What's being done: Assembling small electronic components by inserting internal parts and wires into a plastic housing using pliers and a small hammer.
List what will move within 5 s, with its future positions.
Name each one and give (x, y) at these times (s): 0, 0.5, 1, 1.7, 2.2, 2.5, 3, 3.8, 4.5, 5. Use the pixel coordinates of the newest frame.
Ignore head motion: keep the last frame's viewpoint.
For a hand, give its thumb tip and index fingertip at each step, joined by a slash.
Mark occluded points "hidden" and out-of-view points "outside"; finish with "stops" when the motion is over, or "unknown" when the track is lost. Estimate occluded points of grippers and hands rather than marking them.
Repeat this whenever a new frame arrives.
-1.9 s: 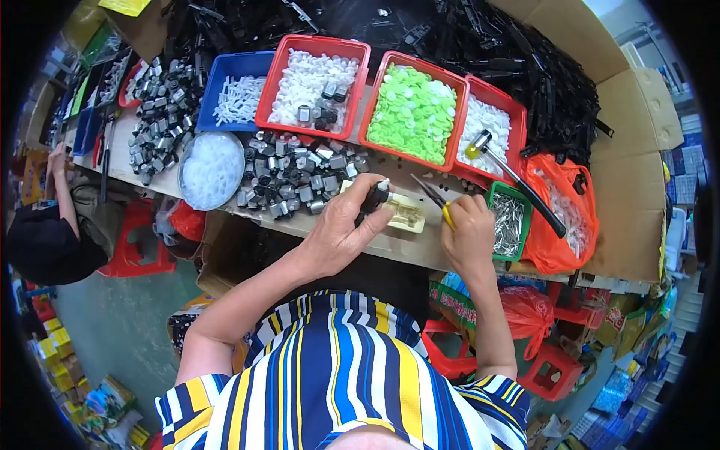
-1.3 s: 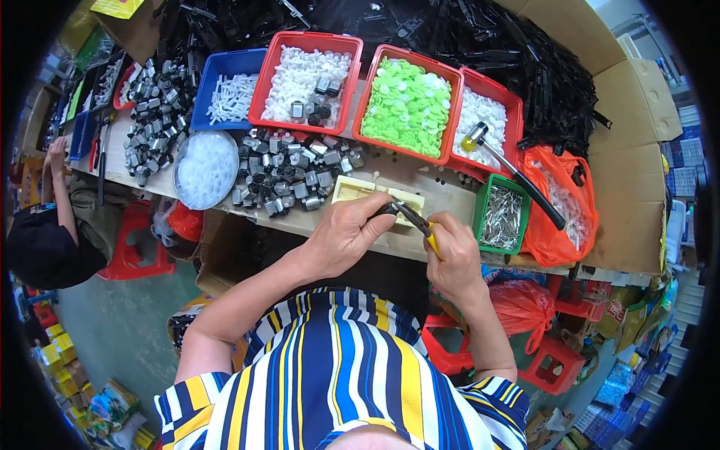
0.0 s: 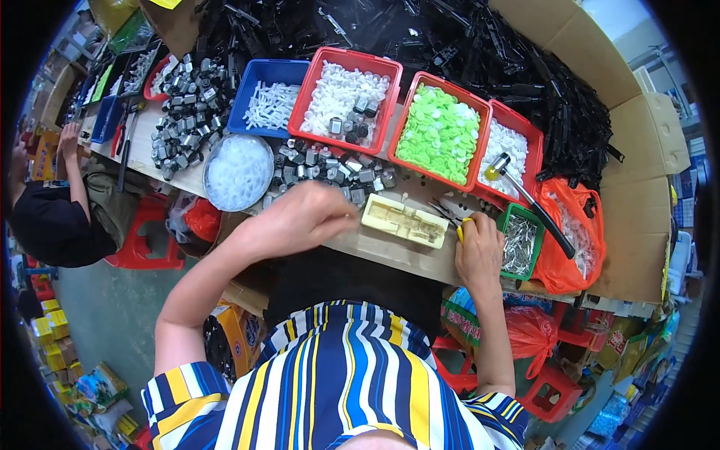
small silver and black motor: hidden hidden hidden hidden hidden hidden hidden hidden (352, 233) (376, 225)
black plastic housing cover half: hidden hidden hidden (467, 168) (457, 163) stops
black plastic housing base half: hidden hidden hidden hidden hidden hidden (424, 205) (396, 216) (408, 221) (408, 221)
left hand: (349, 226)/(348, 217) (405, 62)/(412, 63) (442, 40)/(438, 30) (402, 64)/(393, 57) (391, 49)/(383, 44) (423, 42)/(411, 40) (388, 207)/(389, 205) (317, 235)/(322, 222) (335, 240)/(334, 221) (362, 240)/(364, 219)
right hand: (462, 239)/(465, 225) (459, 246)/(463, 223) (466, 233)/(472, 211) (474, 181)/(480, 172) (461, 174)/(466, 166) (457, 167)/(464, 160) (438, 222)/(442, 196) (414, 238)/(412, 223) (363, 241)/(360, 228) (382, 237)/(385, 218)

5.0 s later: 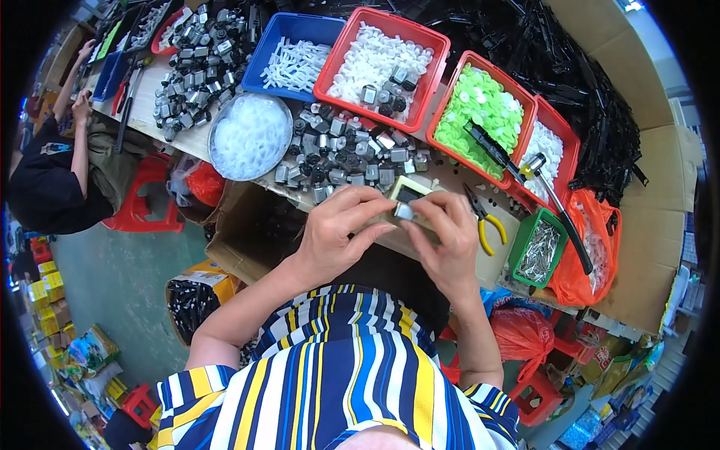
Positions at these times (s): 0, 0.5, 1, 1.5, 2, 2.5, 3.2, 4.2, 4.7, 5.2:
small silver and black motor: (404, 211) (411, 197) stops
small white plastic gear: hidden hidden hidden hidden hidden (432, 125) (455, 209) (455, 213) (437, 224) (425, 203)
thin metal axle pin: hidden hidden hidden hidden hidden (504, 220) (460, 212) (451, 215) (425, 222) hidden
left hand: (387, 227)/(392, 204) (387, 216)/(405, 196) (398, 221)/(409, 198) (386, 47)/(400, 32) (379, 50)/(385, 44) (423, 117)/(427, 114) (434, 197)/(444, 202) (429, 212)/(439, 214) (428, 235)/(436, 213) (406, 226)/(419, 210)
right hand: (408, 225)/(415, 206) (414, 208)/(422, 193) (493, 233)/(502, 224) (539, 241)/(544, 234) (540, 240)/(543, 239) (510, 221)/(512, 218) (457, 214)/(470, 211) (448, 223)/(460, 218) (438, 227)/(444, 221) (431, 208)/(436, 203)

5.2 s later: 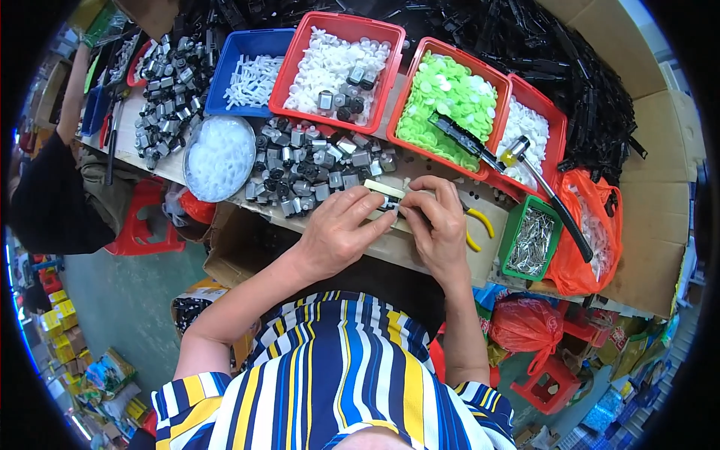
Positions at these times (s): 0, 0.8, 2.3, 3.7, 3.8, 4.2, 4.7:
small green plastic gear: hidden hidden (437, 117) (443, 213) (442, 212) (438, 217) (434, 226)
thin metal axle pin: hidden hidden hidden (447, 217) (445, 216) (440, 219) (437, 228)
left hand: (380, 230)/(390, 213) (389, 230)/(393, 213) (432, 111)/(430, 115) (433, 214)/(433, 208) (431, 214)/(431, 208) (430, 222)/(432, 214) (424, 228)/(424, 222)
right hand: (404, 209)/(408, 203) (410, 210)/(413, 202) (529, 227)/(532, 226) (449, 226)/(455, 218) (447, 227)/(453, 217) (443, 226)/(449, 218) (438, 231)/(444, 225)

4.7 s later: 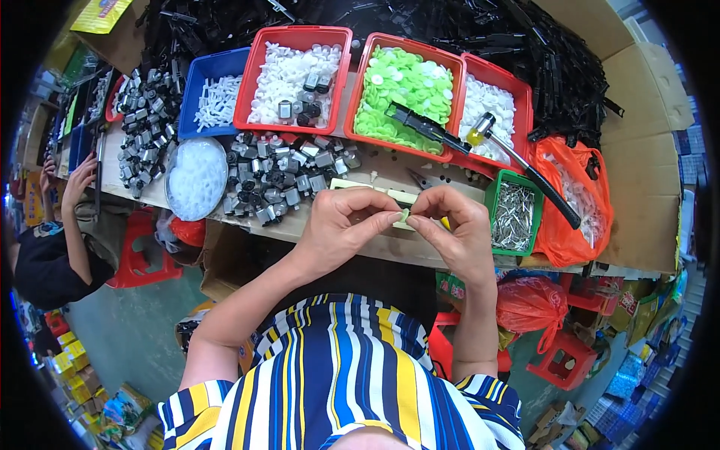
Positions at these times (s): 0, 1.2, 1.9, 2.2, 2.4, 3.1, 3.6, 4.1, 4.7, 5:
small green plastic gear: (405, 214) (368, 201) hidden hidden hidden hidden hidden hidden hidden hidden
small white plastic gear disc: hidden hidden hidden hidden hidden hidden (460, 151) (402, 155) (485, 70) (464, 149)
small whitish plastic gear: hidden hidden hidden hidden hidden hidden (452, 159) (388, 215) hidden hidden
thin metal axle pin: hidden hidden hidden hidden hidden hidden hidden (426, 197) (466, 172) (487, 160)
left hand: (394, 217)/(395, 212) (356, 227)/(366, 211) (359, 223)/(369, 212) (386, 205)/(393, 190) (443, 155)/(446, 143) (468, 101)/(464, 99) (457, 142)/(454, 142) (386, 152)/(396, 156) (470, 65)/(477, 78) (454, 135)/(459, 144)
right hand: (409, 219)/(415, 212) (382, 207)/(385, 201) (435, 210)/(437, 201) (516, 217)/(523, 210) (514, 215)/(518, 213) (510, 206)/(515, 200) (523, 204)/(524, 201) (428, 200)/(431, 196) (497, 138)/(498, 133) (491, 162)/(496, 158)

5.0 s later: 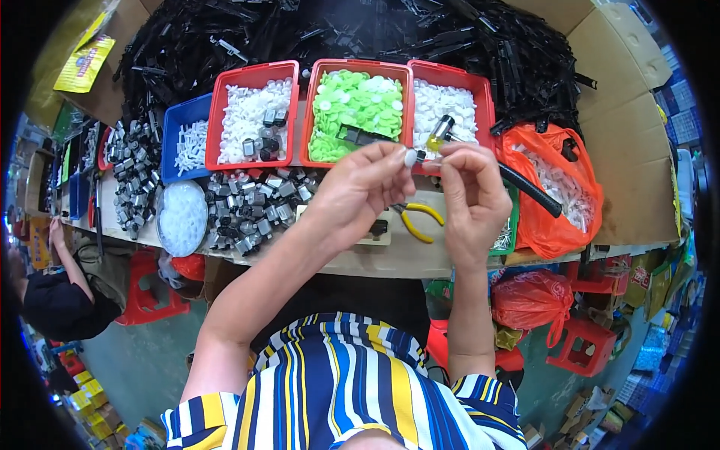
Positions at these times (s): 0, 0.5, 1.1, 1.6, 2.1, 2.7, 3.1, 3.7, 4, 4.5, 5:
small white plastic gear disc: (411, 157) (383, 180) (383, 203) (368, 217) (350, 222) hidden hidden hidden hidden hidden hidden
thin metal axle pin: (433, 164) (388, 182) (388, 205) (370, 220) hidden hidden hidden hidden hidden hidden hidden
left hand: (397, 146)/(405, 154) (367, 172)/(379, 176) (373, 187)/(378, 196) (373, 230)/(370, 209) (343, 250)/(347, 235) (338, 249)/(345, 230) (332, 247)/(341, 230) (327, 246)/(329, 227) (241, 184)/(236, 175) (208, 133)/(206, 124) (181, 139)/(181, 134)
right hand: (438, 165)/(443, 161) (393, 184)/(399, 176) (392, 204)/(398, 191) (376, 223)/(378, 216) (362, 228)/(363, 220) (359, 227)/(356, 216) (358, 240)/(351, 222) (563, 202)/(564, 187) (561, 190)/(564, 184) (569, 185)/(569, 185) (579, 170)/(577, 164)

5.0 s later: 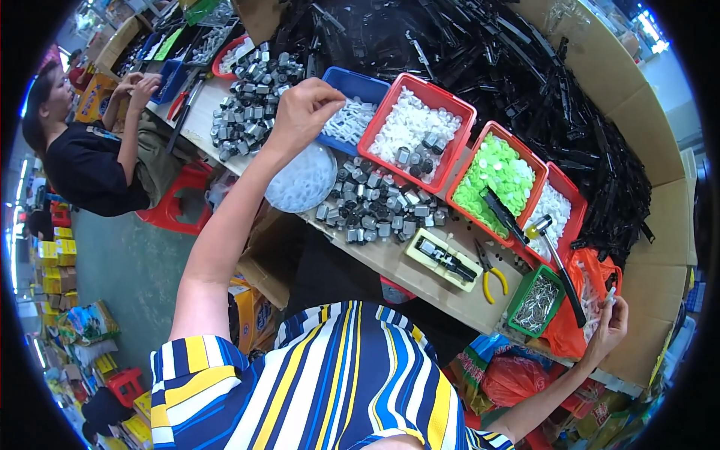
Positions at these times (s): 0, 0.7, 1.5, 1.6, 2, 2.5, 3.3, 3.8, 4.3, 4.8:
black plastic housing cover half: (504, 215) (504, 215) (504, 215) (504, 215) (504, 215) (504, 215) (504, 215) (504, 215) (504, 215) (473, 248)
thin white plastic lever: (348, 102) (338, 163) (440, 244) (441, 242) (453, 244) (455, 261) stops
translucent white plastic piston: (611, 297) (555, 280) (457, 268) (454, 275) (453, 278) (457, 284) (471, 282) (463, 270) (468, 273) (468, 273)
left hand: (341, 105)/(342, 99) (326, 164)/(325, 156) (428, 238)/(428, 238) (431, 237)/(431, 240) (442, 240)/(444, 248) (443, 264)/(443, 258) (441, 263)/(448, 246) (446, 267)/(455, 259) (446, 267)/(456, 257) (456, 239)/(467, 212)
right hand: (611, 303)/(611, 298) (552, 285)/(558, 277) (456, 276)/(464, 267) (455, 278)/(462, 270) (454, 286)/(461, 277) (458, 291)/(467, 282) (471, 286)/(480, 278) (464, 282)/(471, 272) (505, 243)/(514, 232) (488, 270)/(492, 257)

